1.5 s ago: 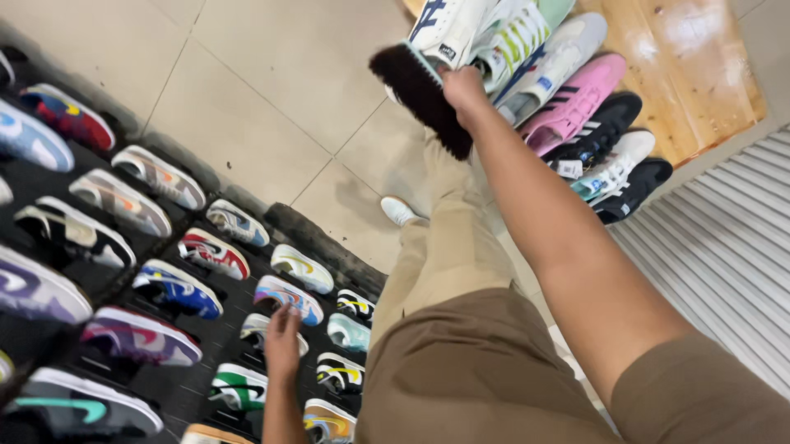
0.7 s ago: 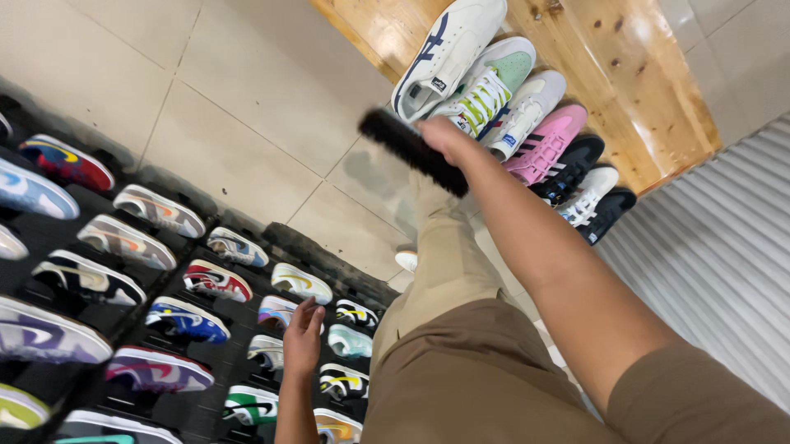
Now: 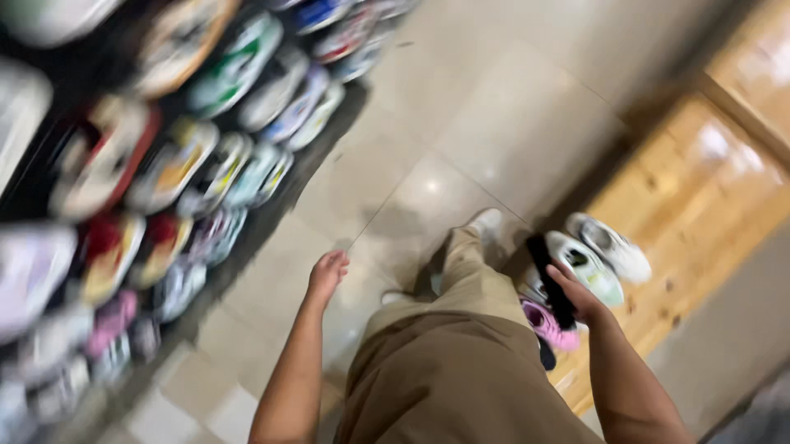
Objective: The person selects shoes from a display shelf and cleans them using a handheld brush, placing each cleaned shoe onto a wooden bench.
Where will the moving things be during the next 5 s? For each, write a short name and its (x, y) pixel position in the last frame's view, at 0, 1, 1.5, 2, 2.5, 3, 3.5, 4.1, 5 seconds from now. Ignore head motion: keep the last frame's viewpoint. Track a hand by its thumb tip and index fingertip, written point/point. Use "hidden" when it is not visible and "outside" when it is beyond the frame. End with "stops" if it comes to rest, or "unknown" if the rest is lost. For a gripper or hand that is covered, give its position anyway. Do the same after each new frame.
hand brush with dark bristles: (551, 281) (324, 228) (287, 285) (333, 327) (309, 324) (211, 337) (298, 292) (251, 341) (313, 229)
black, grey and white sneaker: hidden outside outside outside outside outside (151, 399) (222, 320) (174, 351)
left hand: (348, 254)/(347, 252) (182, 404)/(193, 394) outside outside outside outside (143, 395)/(192, 384) (233, 347)/(225, 321) (179, 367)/(211, 346)
right hand: (546, 268)/(550, 261) (313, 242)/(328, 231) (265, 293)/(287, 267) (317, 324)/(337, 324) (289, 333)/(316, 296) (195, 336)/(220, 344) (292, 304)/(285, 272) (287, 361)/(267, 340) (346, 262)/(324, 252)

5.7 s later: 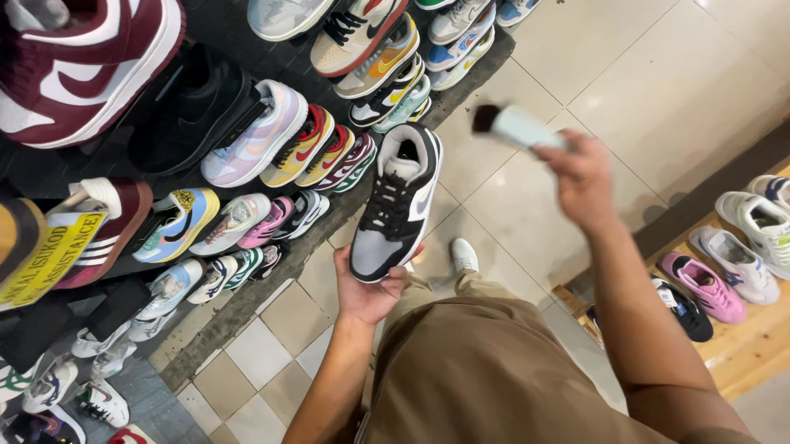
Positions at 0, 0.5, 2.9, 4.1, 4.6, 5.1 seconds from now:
hand brush with dark bristles: (518, 128) (493, 175) outside (457, 207) (418, 247) (441, 199)
black, grey and white sneaker: (395, 203) (424, 230) outside hidden hidden hidden
left hand: (348, 250)/(396, 239) (357, 268)/(389, 254) (502, 173)/(495, 169) (485, 200)/(456, 203) (437, 248)/(417, 248) (461, 205)/(440, 199)
right hand: (557, 167)/(538, 162) (519, 196)/(514, 170) outside unknown

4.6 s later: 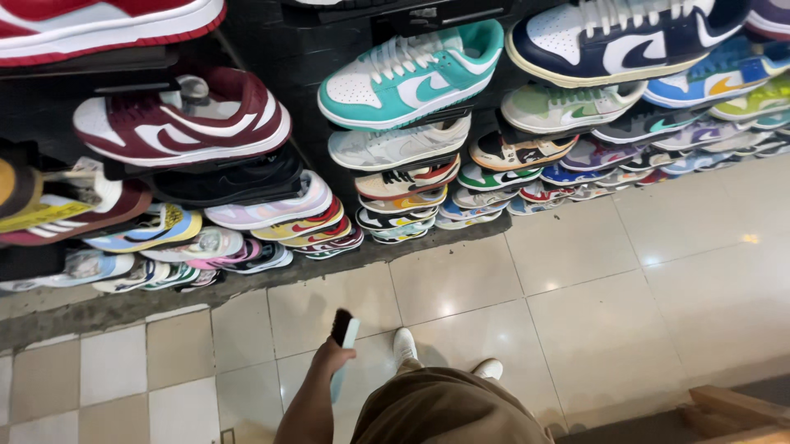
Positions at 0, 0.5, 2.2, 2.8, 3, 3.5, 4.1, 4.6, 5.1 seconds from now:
hand brush with dark bristles: (342, 348) (387, 317) (369, 329) (350, 330) (359, 322) (347, 333) (355, 328) (348, 337) (348, 336)
blue smartphone: hidden hidden hidden outside outside outside (598, 442) outside outside
left hand: (359, 360)/(341, 347) (401, 334)/(387, 315) (382, 340)/(369, 326) (365, 341)/(353, 329) (375, 334)/(361, 318) (363, 343)/(350, 333) (370, 340)/(359, 329) (366, 348)/(353, 336) (366, 346)/(353, 334)

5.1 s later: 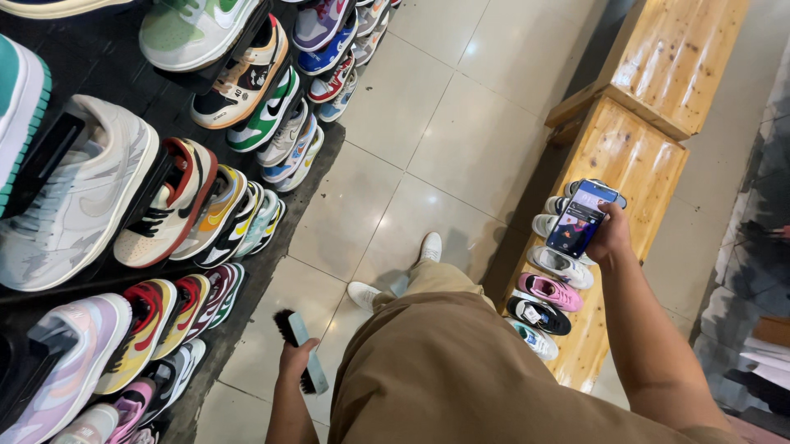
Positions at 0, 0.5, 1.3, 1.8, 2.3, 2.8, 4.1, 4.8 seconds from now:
blue smartphone: (581, 218) (580, 210) (579, 209) (616, 184) (610, 186) (614, 190) (625, 175) (629, 176)
right hand: (599, 211)/(580, 207) (595, 200)/(584, 203) (594, 195)/(574, 200) (627, 200)/(609, 183) (591, 204)/(600, 205) (595, 205)/(603, 208) (613, 186)/(616, 186) (664, 182)/(632, 169)

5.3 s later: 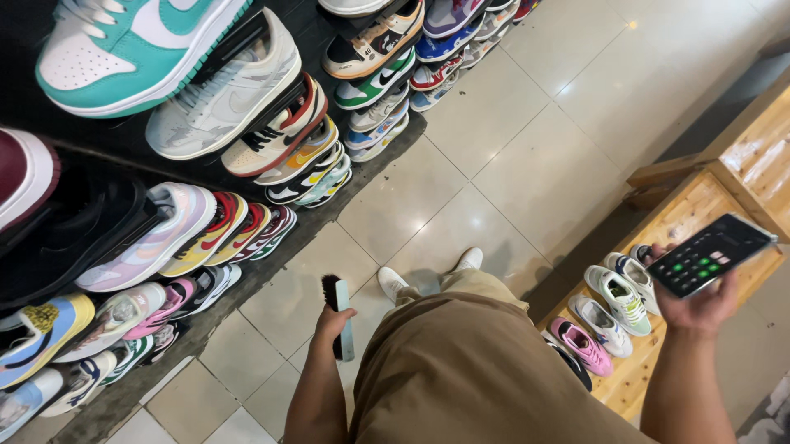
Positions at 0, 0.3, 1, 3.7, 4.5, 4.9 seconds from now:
hand brush with dark bristles: (338, 317) (337, 321) (365, 304) (359, 406) (172, 374) (220, 303)
blue smartphone: (711, 255) (558, 340) hidden hidden hidden hidden
left hand: (356, 317)/(340, 312) (356, 321)/(343, 318) (383, 303)/(368, 299) (369, 391)/(356, 402) (146, 375)/(164, 359) (113, 394)/(130, 387)
right hand: (737, 276)/(690, 248) (571, 381)/(551, 381) (586, 337)/(569, 326) (442, 258)/(431, 252) (216, 356)/(174, 350) (237, 314)/(218, 285)

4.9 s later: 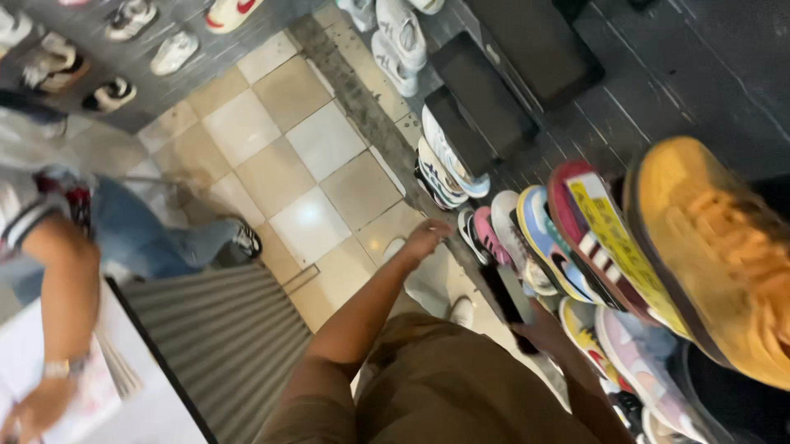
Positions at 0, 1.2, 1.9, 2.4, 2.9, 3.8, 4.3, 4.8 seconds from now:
hand brush with dark bristles: (510, 306) (517, 407) (527, 413) outside outside outside outside outside
white sneaker with light blue stripes: (452, 158) (437, 155) (437, 276) outside outside outside outside outside
left hand: (460, 232)/(452, 228) (428, 118)/(419, 129) (396, 240)/(404, 235) (549, 398)/(545, 403) outside outside outside outside
right hand: (505, 331)/(524, 300) (499, 433)/(513, 440) (523, 429)/(522, 431) outside outside outside outside outside

